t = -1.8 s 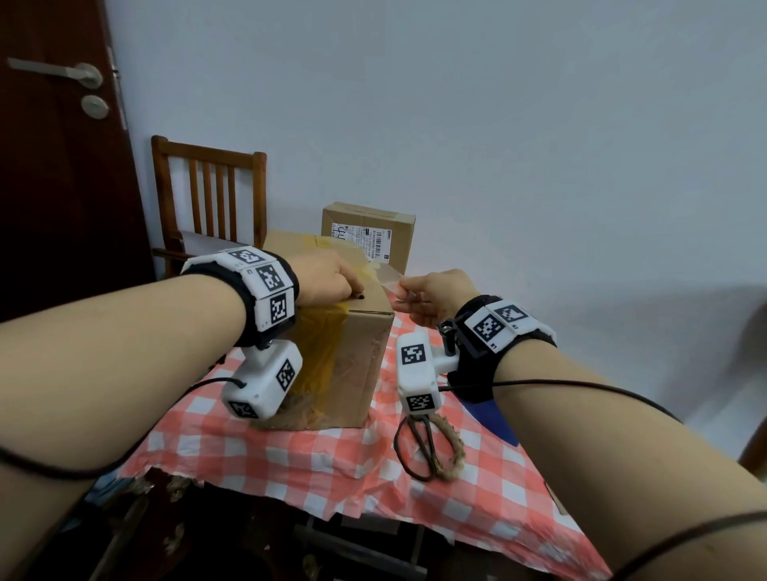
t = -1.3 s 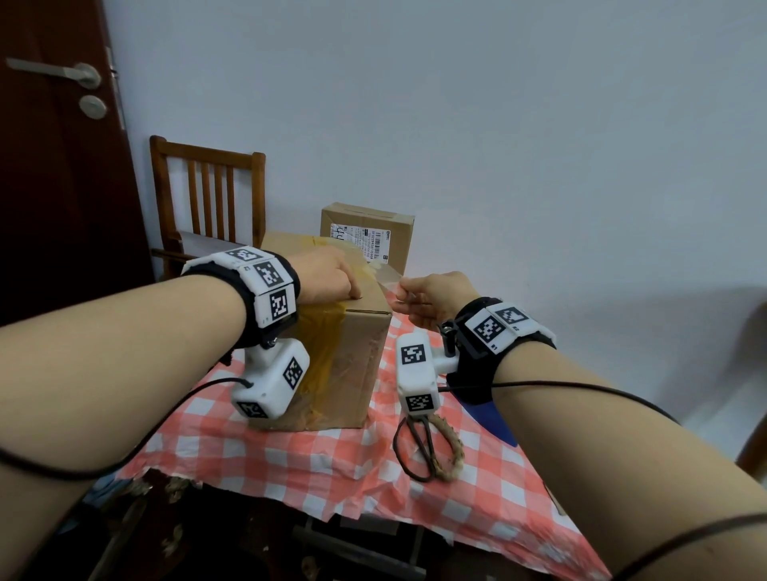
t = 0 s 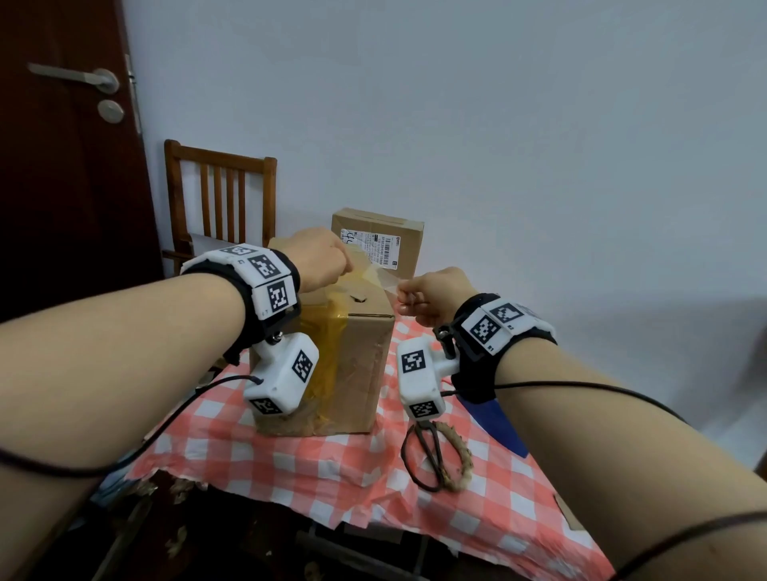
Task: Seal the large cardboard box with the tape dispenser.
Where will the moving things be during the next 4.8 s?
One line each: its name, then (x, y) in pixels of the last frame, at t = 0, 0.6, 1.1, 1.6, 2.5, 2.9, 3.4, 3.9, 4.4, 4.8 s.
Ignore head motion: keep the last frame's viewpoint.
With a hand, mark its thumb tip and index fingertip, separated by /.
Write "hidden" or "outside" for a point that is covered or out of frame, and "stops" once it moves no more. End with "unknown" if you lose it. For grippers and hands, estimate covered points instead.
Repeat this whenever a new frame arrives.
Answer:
strip of clear tape: (379, 276) (378, 271) (377, 285) (374, 286) (370, 294) (369, 296) hidden hidden hidden hidden
left hand: (339, 259)/(355, 266) (338, 268)/(360, 272) (350, 294)/(371, 300) (360, 301)/(371, 308) (352, 316)/(373, 307) (349, 317)/(372, 311) (377, 339)/(375, 300) (366, 336)/(380, 299) stops
right hand: (403, 291)/(406, 295) (409, 279)/(407, 275) (402, 288)/(400, 286) (397, 299)/(398, 300) (362, 297)/(389, 296) (363, 300)/(391, 299) (360, 299)/(391, 302) (381, 307)/(389, 304) (383, 296)/(398, 299) (391, 290)/(397, 311)

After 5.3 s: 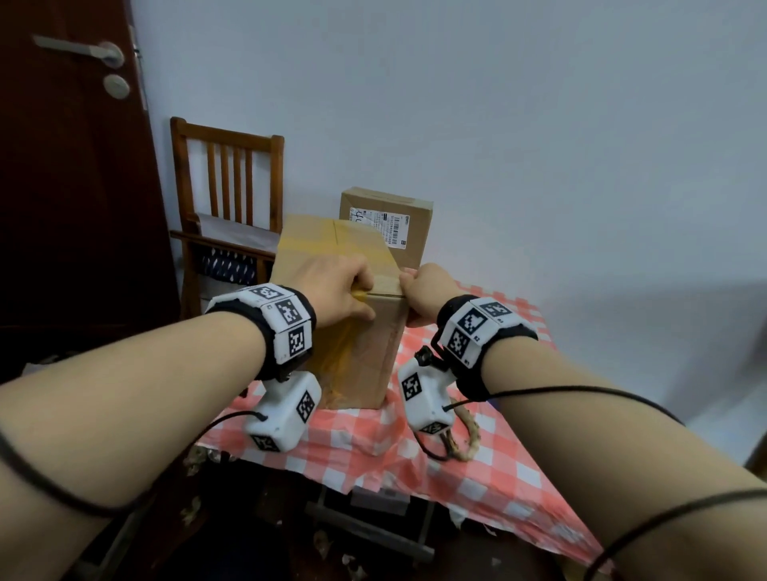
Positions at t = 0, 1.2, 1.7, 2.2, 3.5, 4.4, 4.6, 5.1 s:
left hand: (381, 313)/(373, 285) (358, 321)/(340, 286) (359, 318)/(350, 274) (358, 317)/(348, 269) (360, 317)/(345, 276) stops
right hand: (406, 279)/(400, 298) (353, 312)/(355, 284) (355, 272)/(387, 283) (354, 265)/(384, 284) (380, 270)/(392, 288) (396, 274)/(399, 291) (356, 267)/(381, 289) (369, 270)/(383, 302)

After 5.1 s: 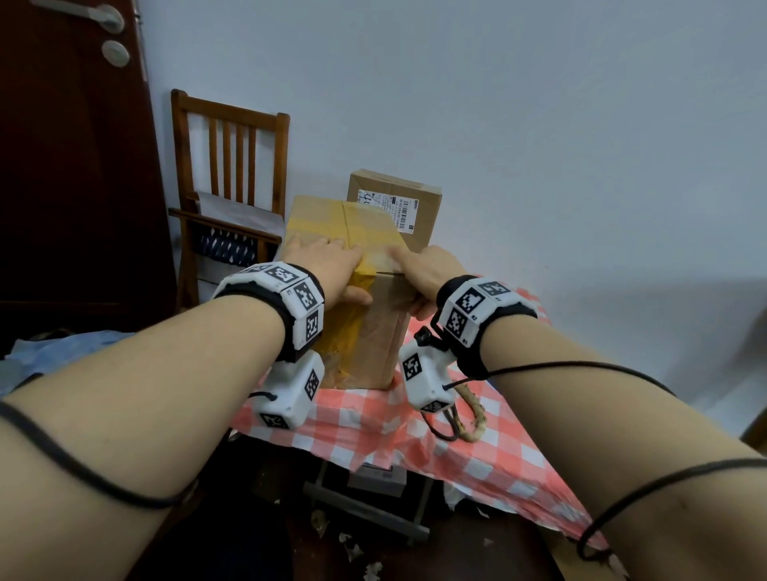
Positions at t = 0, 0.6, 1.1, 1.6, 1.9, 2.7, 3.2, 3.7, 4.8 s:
left hand: (375, 296)/(358, 253) (374, 297)/(358, 254) (376, 297)/(361, 250) (377, 297)/(360, 254) (385, 288)/(375, 258) (387, 288)/(379, 254) (387, 290)/(374, 253) (392, 288)/(374, 272) (391, 295)/(381, 231)
right hand: (385, 249)/(398, 282) (377, 254)/(394, 285) (372, 249)/(400, 267) (421, 259)/(418, 278) (395, 278)/(391, 263) (391, 284)/(395, 274) (406, 252)/(408, 260) (420, 255)/(419, 267) (412, 257)/(411, 277)

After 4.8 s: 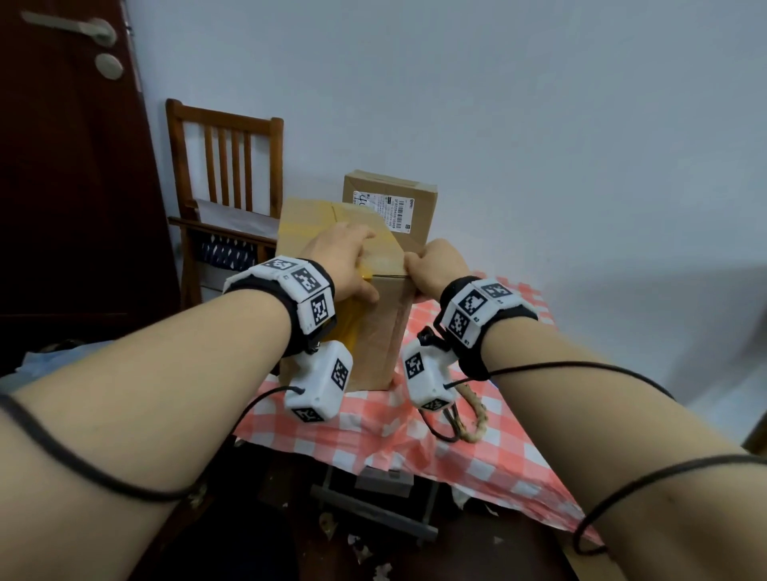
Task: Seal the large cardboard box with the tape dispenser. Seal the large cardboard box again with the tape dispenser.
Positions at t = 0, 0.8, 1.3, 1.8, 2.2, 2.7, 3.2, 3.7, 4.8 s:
blue tape dispenser: (525, 386) (525, 386) (543, 370) (548, 335) (586, 342) (584, 344) (598, 342) (617, 351) (564, 341)
strip of clear tape: hidden hidden hidden hidden hidden hidden hidden (506, 298) (523, 282)
left hand: (384, 297)/(373, 233) (411, 290)/(443, 264) (471, 348)/(488, 342) (458, 325)/(459, 338) (474, 277)/(485, 348) (504, 288)/(499, 313) (499, 304)/(497, 320) (490, 272)/(493, 288) (552, 234)/(527, 250)
right hand: (405, 257)/(405, 277) (479, 327)/(483, 331) (526, 371)/(527, 370) (523, 337)/(527, 345) (559, 307)/(560, 332) (559, 298)/(562, 324) (568, 285)/(581, 327) (593, 295)/(616, 349) (575, 310)/(574, 325)

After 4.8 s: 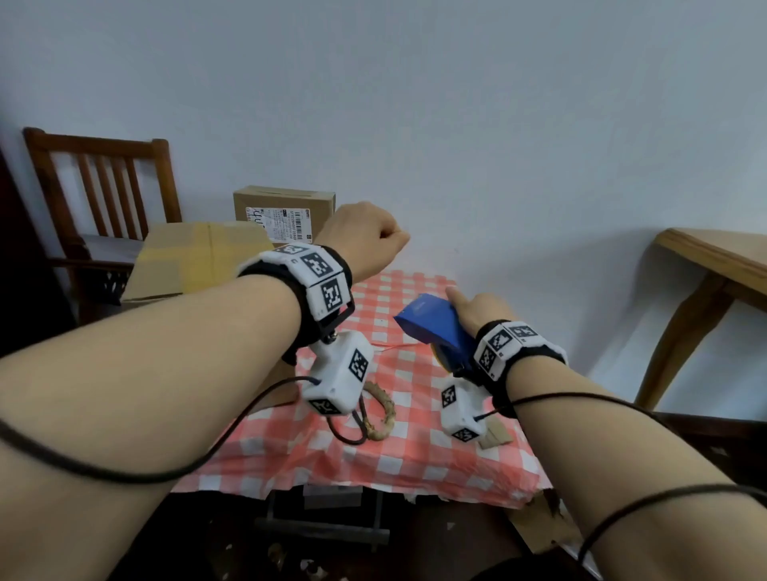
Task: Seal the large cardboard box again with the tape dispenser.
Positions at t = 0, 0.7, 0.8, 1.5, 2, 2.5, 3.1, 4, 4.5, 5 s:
blue tape dispenser: (440, 328) (405, 378) stops
strip of clear tape: (399, 278) (364, 271) (353, 274) (333, 255) (258, 259) (254, 255) (256, 269) (261, 276) (268, 284) (276, 287)
left hand: (404, 230)/(389, 248) (349, 256)/(360, 275) (345, 259)/(351, 273) (243, 307)/(235, 265) (234, 317)/(218, 238) (239, 321)/(242, 227) (247, 330)/(257, 256) (246, 331)/(254, 255) (248, 331)/(261, 259) (271, 292)/(259, 260)
right hand: (454, 297)/(460, 310) (394, 262)/(371, 275) (360, 259)/(356, 277) (334, 274)/(338, 280) (267, 258)/(268, 259) (266, 256)/(263, 258) (264, 274)/(265, 273) (260, 279)/(279, 265) (266, 298)/(282, 286) (285, 287)/(294, 288)

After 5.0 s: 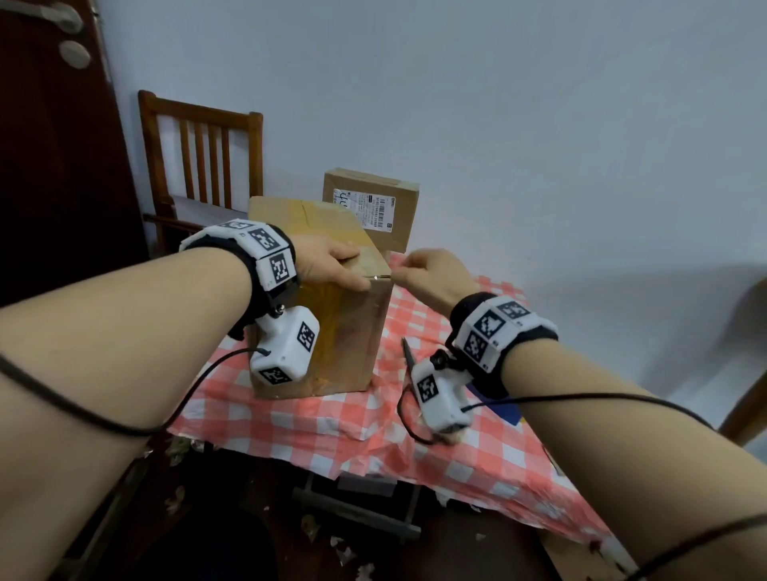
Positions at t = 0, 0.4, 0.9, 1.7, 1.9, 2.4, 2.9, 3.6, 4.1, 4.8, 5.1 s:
strip of clear tape: (375, 274) (366, 274) hidden hidden hidden hidden hidden hidden (356, 275) (356, 275) hidden
left hand: (372, 279)/(358, 244) (367, 292)/(357, 247) (353, 307)/(338, 240) (351, 318)/(344, 247) (351, 315)/(340, 232) (355, 316)/(335, 229) (351, 320)/(335, 223) stops
right hand: (386, 276)/(391, 277) (379, 285)/(375, 273) (350, 307)/(342, 267) (350, 298)/(339, 261) (345, 307)/(341, 267) (353, 278)/(356, 273) (348, 240)/(371, 258) (341, 248)/(369, 271) (363, 257)/(374, 281) (349, 280)/(374, 286) (371, 299)/(353, 281)

